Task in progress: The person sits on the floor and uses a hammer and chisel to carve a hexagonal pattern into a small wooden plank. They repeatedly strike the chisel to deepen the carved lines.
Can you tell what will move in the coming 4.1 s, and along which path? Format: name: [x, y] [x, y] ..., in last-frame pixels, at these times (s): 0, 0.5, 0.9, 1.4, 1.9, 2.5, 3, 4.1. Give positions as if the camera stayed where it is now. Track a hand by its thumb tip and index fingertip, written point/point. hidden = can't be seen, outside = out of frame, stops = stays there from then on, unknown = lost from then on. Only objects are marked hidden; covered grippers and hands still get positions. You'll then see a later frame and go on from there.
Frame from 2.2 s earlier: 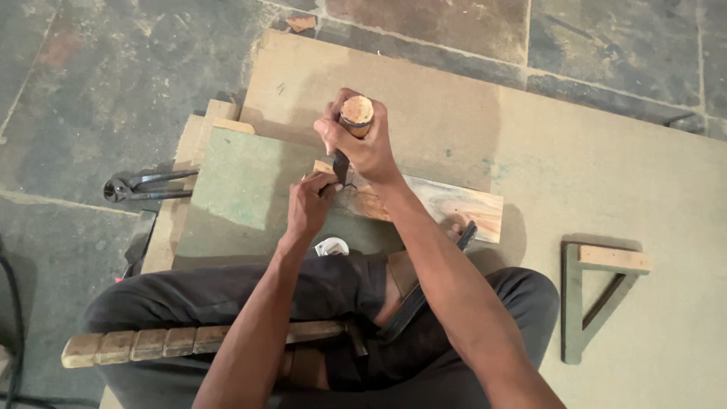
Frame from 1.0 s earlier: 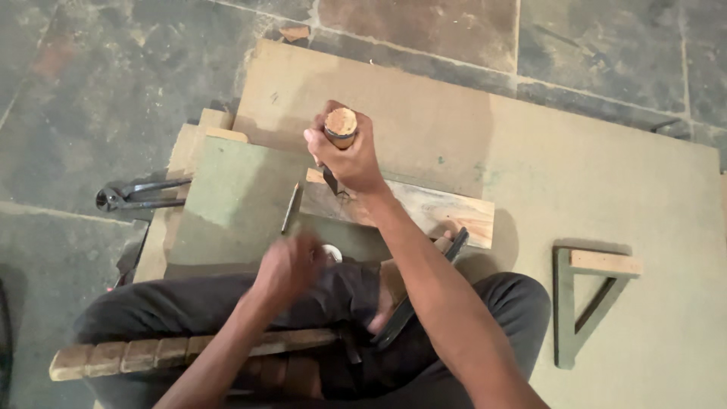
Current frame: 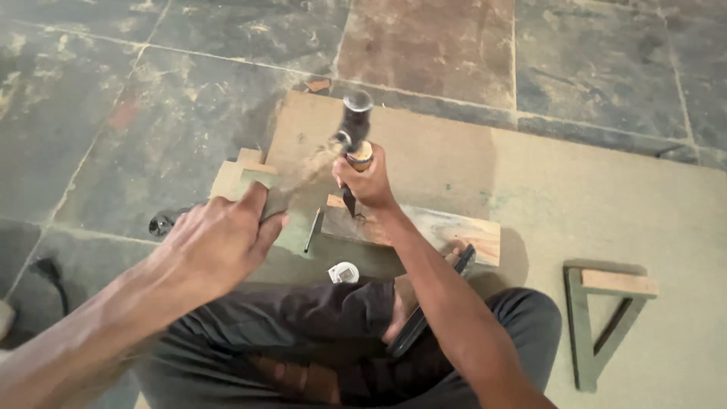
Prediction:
ball-peen hammer with long wooden handle: [256, 214] [242, 220] [267, 387] [272, 338] stops
left hand: [285, 216]/[255, 210] [284, 223]/[260, 224] outside/[253, 396] [306, 288]/[309, 285] [325, 221]/[332, 193] [349, 215]/[349, 214] [351, 216]/[347, 218] [342, 213]/[349, 208]
right hand: [336, 164]/[344, 169] [334, 159]/[346, 141] [326, 158]/[337, 160] [325, 176]/[338, 176] [331, 150]/[345, 156] [334, 155]/[347, 162] stops

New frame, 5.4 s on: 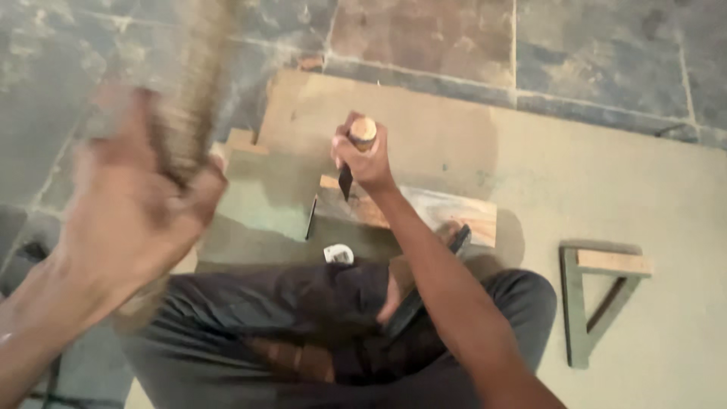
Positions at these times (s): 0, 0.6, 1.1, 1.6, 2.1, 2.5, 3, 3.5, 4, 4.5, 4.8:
wooden-handled chisel: [353, 158] [341, 151] [344, 148] [359, 145] [359, 147] [357, 149] [348, 155] [351, 152] [357, 149] [294, 262] [306, 254]
ball-peen hammer with long wooden handle: [182, 142] [174, 203] [262, 363] [254, 352] [256, 352] [255, 350] [164, 195] [276, 392] [304, 391] [304, 391] hidden
left hand: [237, 175]/[210, 134] [248, 226]/[221, 212] [275, 383]/[257, 375] [272, 362]/[263, 362] [275, 359]/[264, 357] [273, 357]/[263, 362] [224, 190]/[197, 174] outside/[254, 396] [314, 259]/[304, 249] [339, 235]/[334, 227] [342, 235]/[334, 229]
right hand: [339, 141]/[350, 144] [332, 138]/[341, 128] [326, 117]/[335, 123] [347, 119]/[356, 125] [347, 120]/[356, 126] [344, 125]/[353, 130] [332, 135]/[342, 139] [329, 127]/[341, 132] [333, 136]/[348, 120] [268, 273]/[266, 246] [263, 265]/[263, 259]

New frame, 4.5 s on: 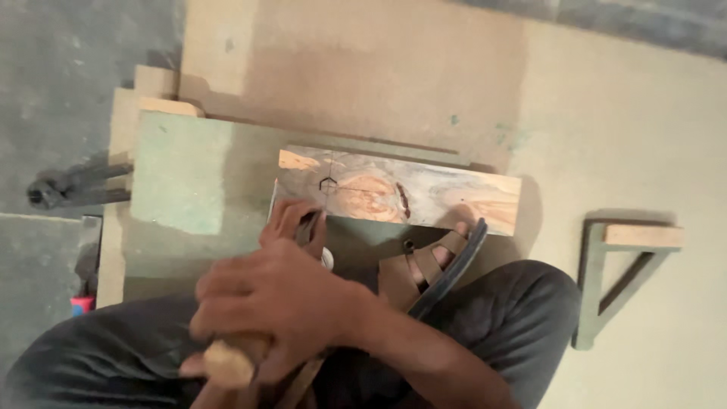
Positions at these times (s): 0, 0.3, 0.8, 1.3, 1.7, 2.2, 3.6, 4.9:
wooden-handled chisel: [267, 298] [283, 272] [282, 286] [286, 275] [273, 248] [321, 183] [415, 108] [360, 132]
ball-peen hammer with long wooden handle: [301, 384] hidden hidden hidden [288, 395] [259, 368] [234, 337] [233, 351]
left hand: [326, 215]/[318, 207] [329, 214]/[318, 211] [330, 216]/[322, 209] [332, 217]/[324, 209] [307, 284]/[297, 267] [250, 397]/[238, 375] [239, 347]/[243, 358] [244, 356]/[244, 374]
right hand: [227, 362]/[215, 330] [220, 323]/[217, 316] [231, 321]/[233, 324] [229, 307]/[231, 311] [193, 265]/[205, 246] [273, 159]/[287, 148] [419, 29]/[432, 49] [339, 69]/[354, 86]

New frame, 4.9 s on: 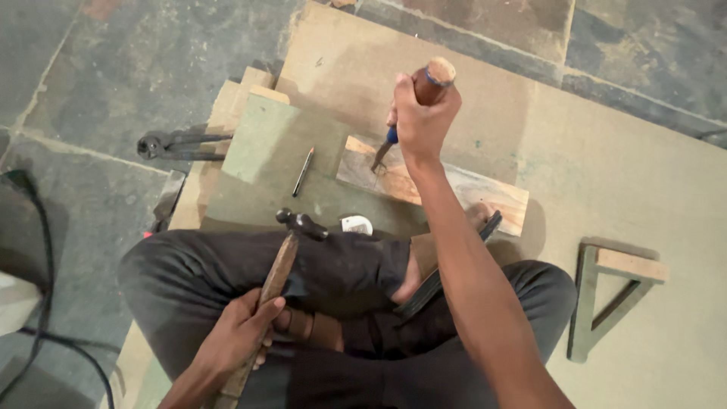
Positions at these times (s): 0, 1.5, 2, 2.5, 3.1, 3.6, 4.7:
wooden-handled chisel: [409, 115] [398, 125] [407, 112] [429, 101] [411, 109] [397, 108] [392, 92]
ball-peen hammer with long wooden handle: [261, 312] [292, 169] [248, 291] [251, 285] [253, 289] [250, 210] [288, 299]
left hand: [282, 298]/[276, 319] [322, 167]/[283, 154] [269, 280]/[254, 300] [271, 271]/[258, 292] [272, 271]/[257, 293] [278, 202]/[246, 203] [346, 181]/[334, 155]
right hand: [403, 73]/[410, 84] [384, 77]/[391, 85] [397, 86]/[411, 84] [414, 69]/[428, 71] [399, 79]/[412, 81] [377, 84]/[388, 87] [362, 61]/[383, 51]

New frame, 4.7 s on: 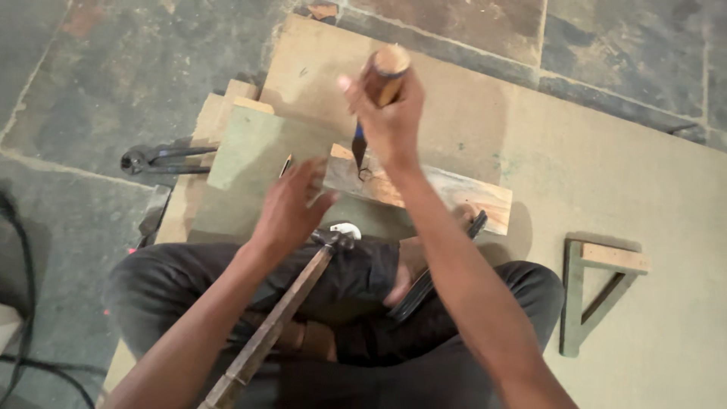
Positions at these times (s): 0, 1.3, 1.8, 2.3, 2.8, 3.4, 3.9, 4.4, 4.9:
wooden-handled chisel: [373, 109] [363, 118] [362, 118] [370, 123] [370, 125] [363, 132] [373, 131] [421, 82] [385, 111]
ball-peen hammer with long wooden handle: [273, 325] [273, 325] [273, 325] [268, 326] [230, 215] [286, 214] [260, 270] [279, 358] [285, 353]
left hand: [332, 195]/[320, 171] [354, 161]/[353, 151] [354, 162]/[352, 151] [324, 269]/[311, 241] [262, 102]/[254, 35] [370, 36]/[364, 28] [315, 194]/[311, 141] [319, 345]/[323, 314] [338, 333]/[327, 319]
right hand: [342, 80]/[362, 71] [332, 99]/[348, 92] [332, 97]/[350, 95] [347, 100]/[364, 100] [345, 100]/[360, 100] [340, 112]/[355, 114] [342, 111]/[357, 111] [413, 40]/[425, 49] [366, 86]/[381, 84]

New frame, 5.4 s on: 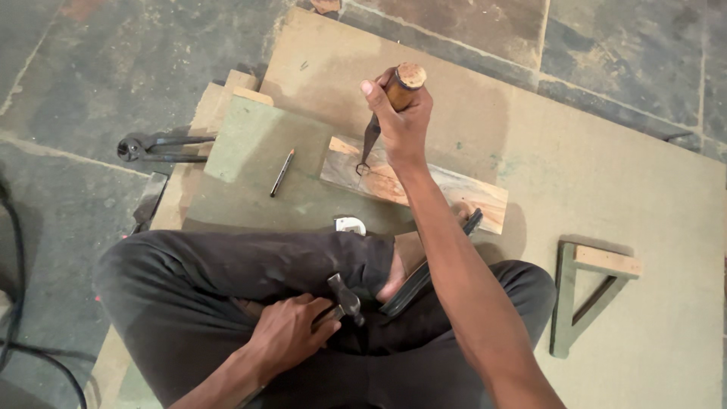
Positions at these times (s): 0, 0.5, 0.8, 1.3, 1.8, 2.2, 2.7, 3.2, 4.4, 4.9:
ball-peen hammer with long wooden handle: [284, 344] [286, 341] [297, 353] [297, 353] [297, 353] [297, 353] [298, 342] [302, 206] [265, 348] [266, 344]
left hand: [336, 325]/[327, 310] [335, 322]/[325, 312] [336, 198]/[336, 199] [359, 161]/[362, 150] [361, 161]/[365, 149] [356, 234]/[334, 235] [320, 350]/[339, 301] [325, 164]/[331, 74] [292, 339]/[299, 293] [292, 337]/[293, 294]
right hand: [365, 86]/[380, 86] [364, 87]/[384, 83] [362, 88]/[379, 79] [361, 81]/[374, 88] [369, 77]/[383, 86] [368, 83]/[380, 90] [369, 82]/[383, 88] [376, 96]/[387, 95] [377, 95]/[393, 95] [370, 96]/[385, 96]

